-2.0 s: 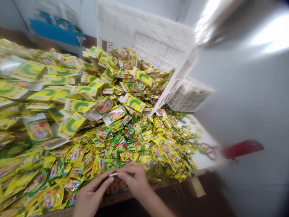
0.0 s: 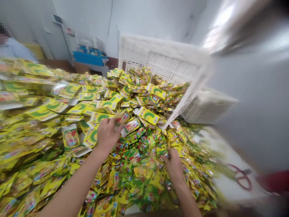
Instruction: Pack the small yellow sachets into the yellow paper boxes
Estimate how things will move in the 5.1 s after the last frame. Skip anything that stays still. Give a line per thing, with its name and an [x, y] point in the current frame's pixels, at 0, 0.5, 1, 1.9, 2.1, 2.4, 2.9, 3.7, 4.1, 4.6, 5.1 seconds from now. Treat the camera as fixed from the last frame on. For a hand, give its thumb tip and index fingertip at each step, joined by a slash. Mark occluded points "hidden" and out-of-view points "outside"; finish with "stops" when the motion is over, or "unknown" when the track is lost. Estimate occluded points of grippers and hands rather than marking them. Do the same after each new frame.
yellow paper box: [122, 118] [120, 119] [122, 139] [126, 199] [125, 204] [124, 200] [124, 204] [130, 200] [128, 201] [127, 197] [115, 192]
small green and yellow sachet: [164, 153] [162, 153] [169, 152] [127, 180] hidden hidden hidden hidden hidden hidden hidden
right hand: [163, 153]/[166, 147] [163, 154]/[166, 148] [164, 152]/[165, 149] [131, 188]/[129, 189] [128, 200]/[124, 188] [126, 195]/[126, 197] [128, 199]/[131, 193] [130, 190]/[130, 186] [131, 196]/[128, 193] [147, 165]/[152, 158] [154, 168]/[156, 159]

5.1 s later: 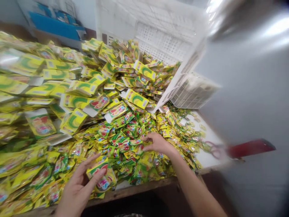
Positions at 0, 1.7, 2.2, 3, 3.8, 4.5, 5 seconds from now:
yellow paper box: [116, 112] [116, 112] [112, 110] [119, 169] [114, 177] [113, 183] [114, 182]
small green and yellow sachet: hidden [148, 147] [144, 149] [134, 153] [116, 165] hidden hidden
left hand: [107, 169]/[103, 157] [108, 131]/[108, 127] [110, 114]/[115, 111] [113, 169]/[107, 155] [115, 181]/[117, 173] [111, 179]/[113, 171] [110, 180]/[112, 174]
right hand: [144, 150]/[146, 141] [149, 148]/[152, 148] unknown

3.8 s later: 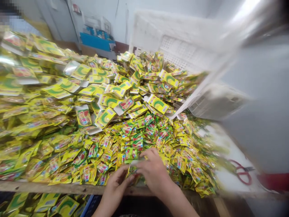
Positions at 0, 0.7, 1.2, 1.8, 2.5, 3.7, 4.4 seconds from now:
yellow paper box: [133, 172] [133, 176] [134, 176] [131, 175] [133, 178] hidden hidden
small green and yellow sachet: hidden hidden hidden hidden hidden [123, 163] [122, 156]
left hand: [134, 175]/[135, 168] [131, 172]/[133, 166] [130, 173]/[132, 168] [130, 175]/[133, 166] [129, 176]/[135, 172] [89, 181]/[90, 177] [116, 155]/[116, 160]
right hand: [138, 169]/[136, 170] [137, 172]/[135, 167] [135, 170]/[136, 167] [137, 172]/[135, 172] [138, 178]/[134, 175] [126, 164]/[120, 157] [121, 161]/[127, 150]

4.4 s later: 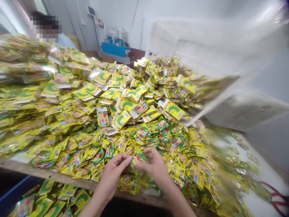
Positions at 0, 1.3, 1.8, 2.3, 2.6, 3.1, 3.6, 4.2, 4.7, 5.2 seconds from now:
yellow paper box: [108, 131] [106, 134] [141, 165] [155, 181] [151, 180] [152, 184] [150, 181] [150, 184] hidden hidden
small green and yellow sachet: [137, 159] hidden [157, 152] [160, 166] hidden hidden hidden hidden hidden hidden
left hand: [132, 158]/[132, 163] [99, 138]/[105, 134] [142, 171]/[139, 161] [158, 177]/[155, 167] [154, 180]/[153, 172] [151, 181]/[152, 176] [147, 177]/[147, 169] [151, 183]/[153, 177] unknown

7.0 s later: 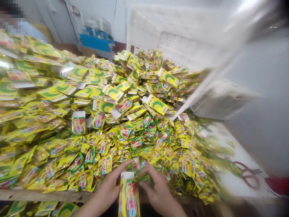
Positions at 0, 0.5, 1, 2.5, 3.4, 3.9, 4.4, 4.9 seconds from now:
yellow paper box: [129, 196] [135, 182] [135, 179] [136, 185] outside outside hidden hidden
yellow paper box: [122, 107] [122, 107] [122, 107] [122, 107] [122, 107] [122, 107] [121, 108] [110, 172]
small green and yellow sachet: [144, 178] [142, 170] [138, 171] hidden hidden hidden hidden hidden
small green and yellow sachet: hidden hidden hidden hidden hidden hidden [118, 179] [147, 157]
left hand: [130, 180]/[133, 159] [131, 171]/[130, 154] [134, 180]/[130, 157] [133, 178]/[137, 173] unknown
right hand: [144, 183]/[140, 178] [148, 175]/[141, 165] [142, 174]/[137, 173] [139, 177]/[138, 174] [134, 145]/[139, 144] [106, 167]/[104, 163] [115, 183]/[115, 178] [144, 159]/[144, 153]

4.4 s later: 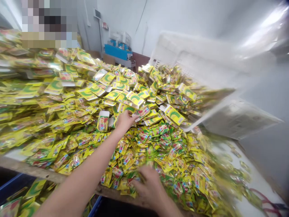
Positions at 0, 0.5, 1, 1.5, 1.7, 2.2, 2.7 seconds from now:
yellow paper box: [142, 113] [134, 168] [146, 177] [148, 179] [149, 181] [151, 184] [148, 180]
small green and yellow sachet: [137, 178] [168, 161] [151, 170] hidden hidden hidden hidden
left hand: [135, 112]/[133, 115] [139, 157]/[139, 156] [152, 184]/[149, 167] [153, 182]/[153, 171] [151, 185]/[152, 173] [150, 187]/[151, 176] [152, 173]/[150, 171]
right hand: [134, 181]/[135, 176] [167, 162]/[164, 157] [154, 176]/[148, 168] [154, 174]/[153, 175] [150, 185]/[149, 182] [156, 181]/[152, 177] [153, 175]/[149, 173]

